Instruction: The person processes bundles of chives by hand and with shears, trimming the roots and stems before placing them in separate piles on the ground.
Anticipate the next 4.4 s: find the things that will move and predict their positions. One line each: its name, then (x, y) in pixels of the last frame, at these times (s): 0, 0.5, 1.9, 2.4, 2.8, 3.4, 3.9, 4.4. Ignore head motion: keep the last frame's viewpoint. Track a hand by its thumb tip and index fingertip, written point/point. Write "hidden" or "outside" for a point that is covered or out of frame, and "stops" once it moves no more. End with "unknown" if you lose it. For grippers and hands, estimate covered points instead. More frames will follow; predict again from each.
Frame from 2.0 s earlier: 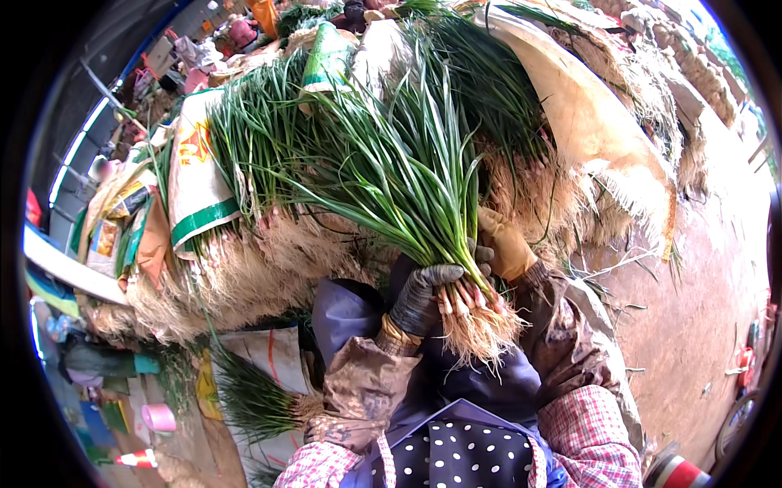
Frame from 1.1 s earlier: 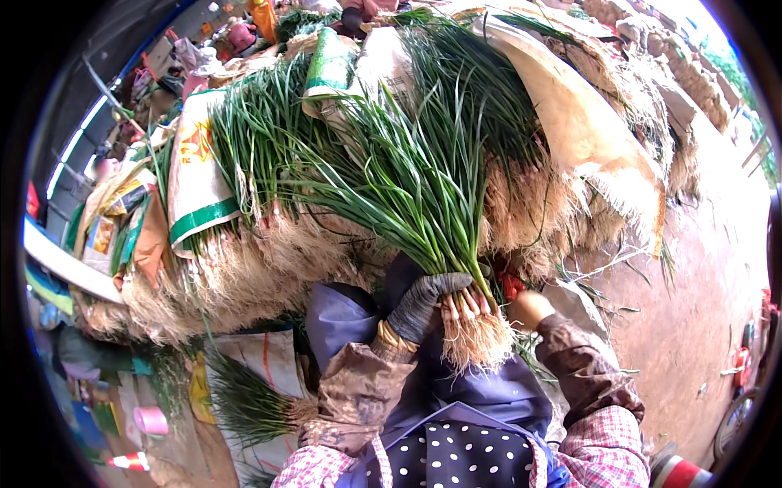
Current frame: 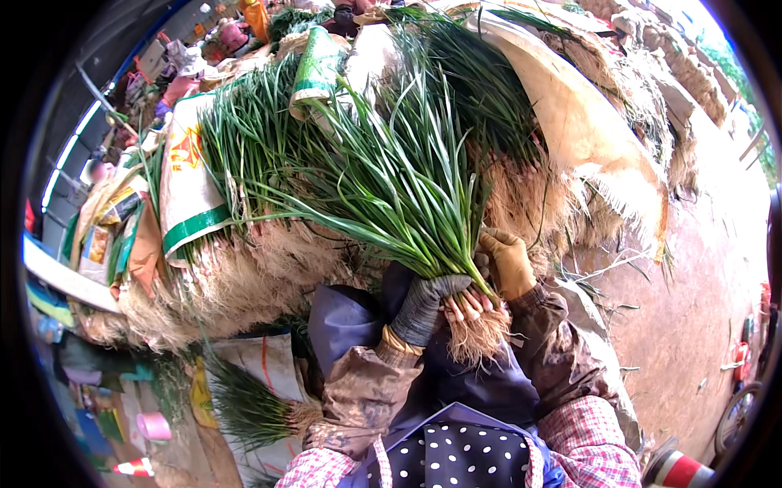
large bunch of chives: (430, 229) (420, 219) (421, 227) stops
left hand: (465, 278)/(476, 269) (473, 280)/(483, 284) (467, 276)/(486, 292) (456, 271)/(480, 293) (449, 278)/(470, 273) (459, 279)/(478, 286) (452, 286)/(470, 263) (470, 278)/(493, 292)
right hand: (479, 235)/(472, 234) (478, 238)/(474, 235) (480, 242)/(471, 237) (471, 235)/(471, 238) (490, 211)/(471, 219) (480, 228)/(476, 228) (464, 229)/(460, 225) (500, 291)/(495, 271)

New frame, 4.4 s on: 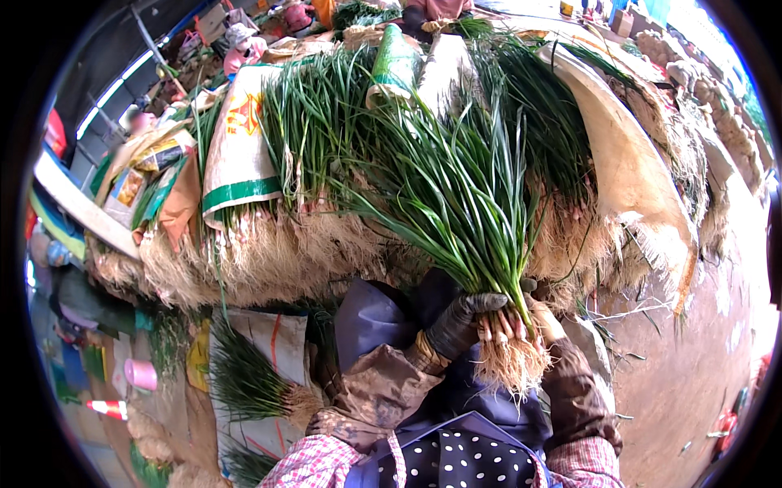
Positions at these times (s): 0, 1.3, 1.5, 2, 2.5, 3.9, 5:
large bunch of chives: (477, 244) (205, 403) (204, 456) (211, 422) (255, 390) stops
small bunch of chives: hidden (317, 344) (353, 350) (396, 323) (426, 321) (460, 182) (429, 171)
beige woven sack: (623, 165) hidden hidden hidden hidden (633, 134) (632, 129)
left hand: (502, 297)/(519, 313) (244, 397)/(254, 375) (224, 439)/(221, 427) (235, 416)/(235, 405) (283, 399)/(281, 398) (509, 243)/(515, 230) (463, 211)/(470, 204)
right hand: (517, 315)/(516, 295) (384, 356)/(403, 367) (438, 273)/(436, 278) (478, 251)/(474, 235) (515, 281)/(518, 256) (645, 173)/(657, 150) (586, 166)/(604, 146)

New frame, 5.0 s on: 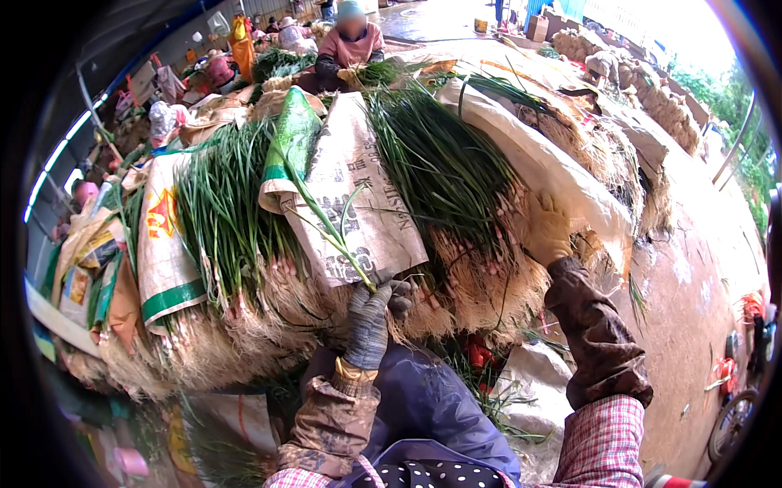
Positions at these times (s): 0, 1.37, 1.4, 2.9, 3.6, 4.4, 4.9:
small bunch of chives: (346, 250) (293, 266) (294, 269) (344, 308) (365, 293) (341, 288) (355, 289)
beige woven sack: (556, 171) (495, 213) stops
left hand: (385, 286)/(392, 276) (350, 299)/(355, 283) (346, 301)/(351, 285) (378, 342)/(387, 339) (397, 331)/(417, 330) (375, 329)/(386, 318) (382, 335)/(388, 327)
right hand: (511, 212)/(529, 185) (455, 248)/(451, 212) (451, 263)/(445, 223) (406, 280)/(386, 289) (407, 282)/(417, 277) (439, 369)/(450, 365) (388, 337)/(401, 335)

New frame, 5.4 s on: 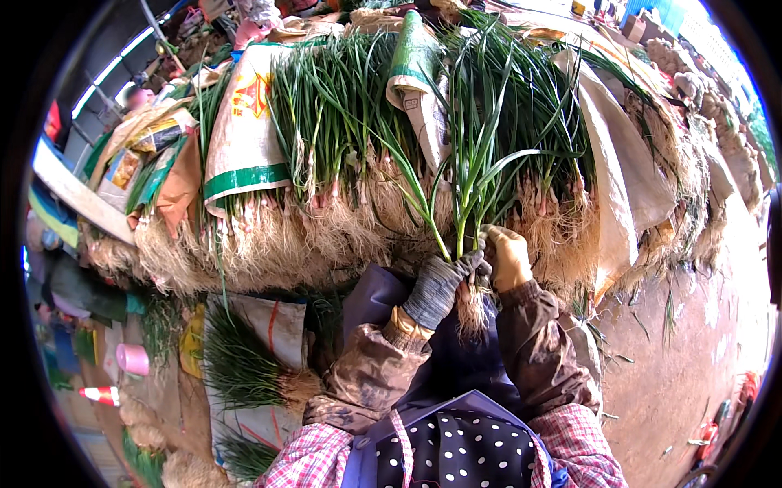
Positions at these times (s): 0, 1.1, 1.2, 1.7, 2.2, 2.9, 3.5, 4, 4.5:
small bunch of chives: (459, 210) (456, 221) (458, 220) (476, 200) (481, 215) (475, 208) (474, 214) (475, 224) (460, 198)
left hand: (478, 258)/(481, 262) (473, 268)/(474, 262) (478, 267)/(480, 257) (468, 263)/(473, 255) (485, 259)/(486, 270) (496, 262)/(494, 251) (498, 258)/(495, 266) (491, 278)/(486, 290) (496, 251)/(494, 237)
right hand: (489, 226)/(480, 228) (534, 264)/(539, 265) (539, 301)/(543, 301) (450, 227)/(470, 228) (503, 195)/(502, 197) (496, 264)/(509, 259) (504, 227)/(494, 232) (503, 257)/(505, 256) (531, 169)/(550, 182)

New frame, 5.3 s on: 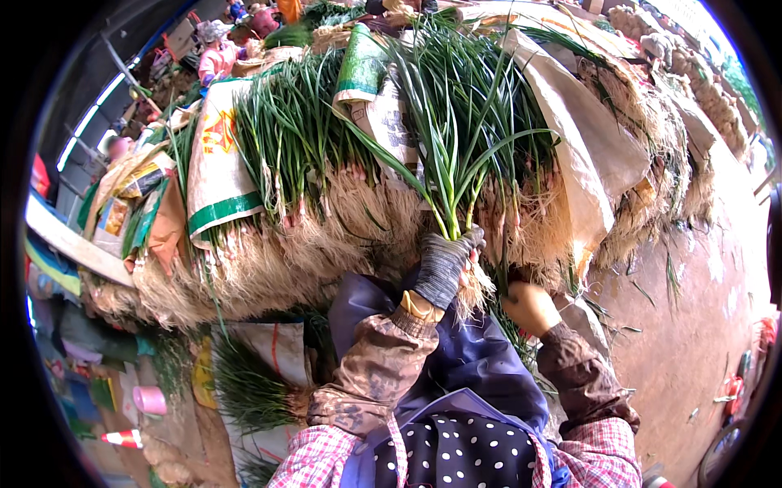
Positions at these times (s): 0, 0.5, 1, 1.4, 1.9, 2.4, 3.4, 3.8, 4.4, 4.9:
small bunch of chives: (448, 189) (452, 190) (469, 199) (461, 198) (473, 208) (448, 197) (383, 178) (402, 192) (404, 207) (411, 206)
left hand: (479, 235)/(478, 245) (478, 231)/(466, 243) (494, 244)/(482, 260) (484, 243)/(477, 255) (500, 257)/(498, 261) (481, 243)/(484, 228) (440, 217)/(448, 206) (445, 233)/(442, 224) (439, 247)/(442, 233) (448, 248)/(448, 237)
right hand: (502, 302)/(512, 301) (495, 179)/(506, 179) (515, 218)/(517, 226) (510, 213)/(524, 217) (517, 240)/(503, 243) (535, 180)/(551, 184) (481, 267)/(495, 267) (478, 171)/(491, 171) (476, 287)/(475, 266) (474, 263)/(471, 248)

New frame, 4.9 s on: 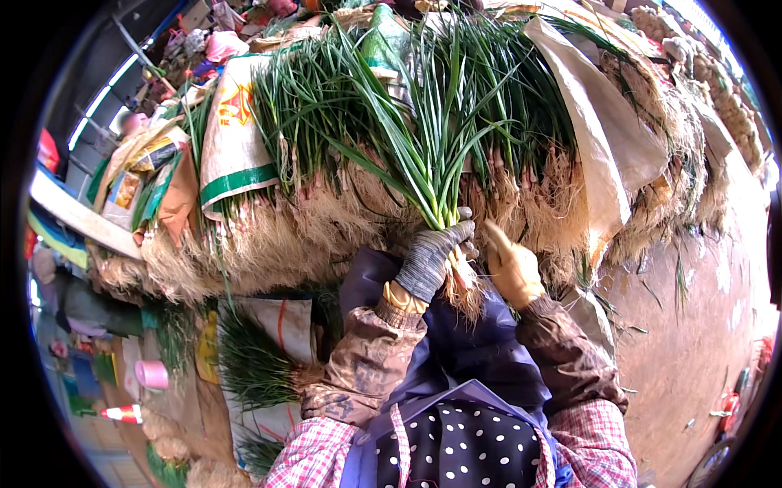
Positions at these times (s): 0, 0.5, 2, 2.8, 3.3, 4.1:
small bunch of chives: (434, 183) (446, 184) (428, 186) (425, 163) (445, 178) (426, 174)
left hand: (469, 228)/(468, 217) (478, 227)/(478, 231) (453, 239)/(452, 253) (470, 208)/(467, 201) (476, 222)/(477, 229) (472, 211)/(468, 202)
right hand: (492, 246)/(490, 231) (484, 266)/(487, 246) (471, 171)/(483, 180) (498, 124)/(510, 126) (483, 208)/(486, 207) (489, 212)/(497, 212)

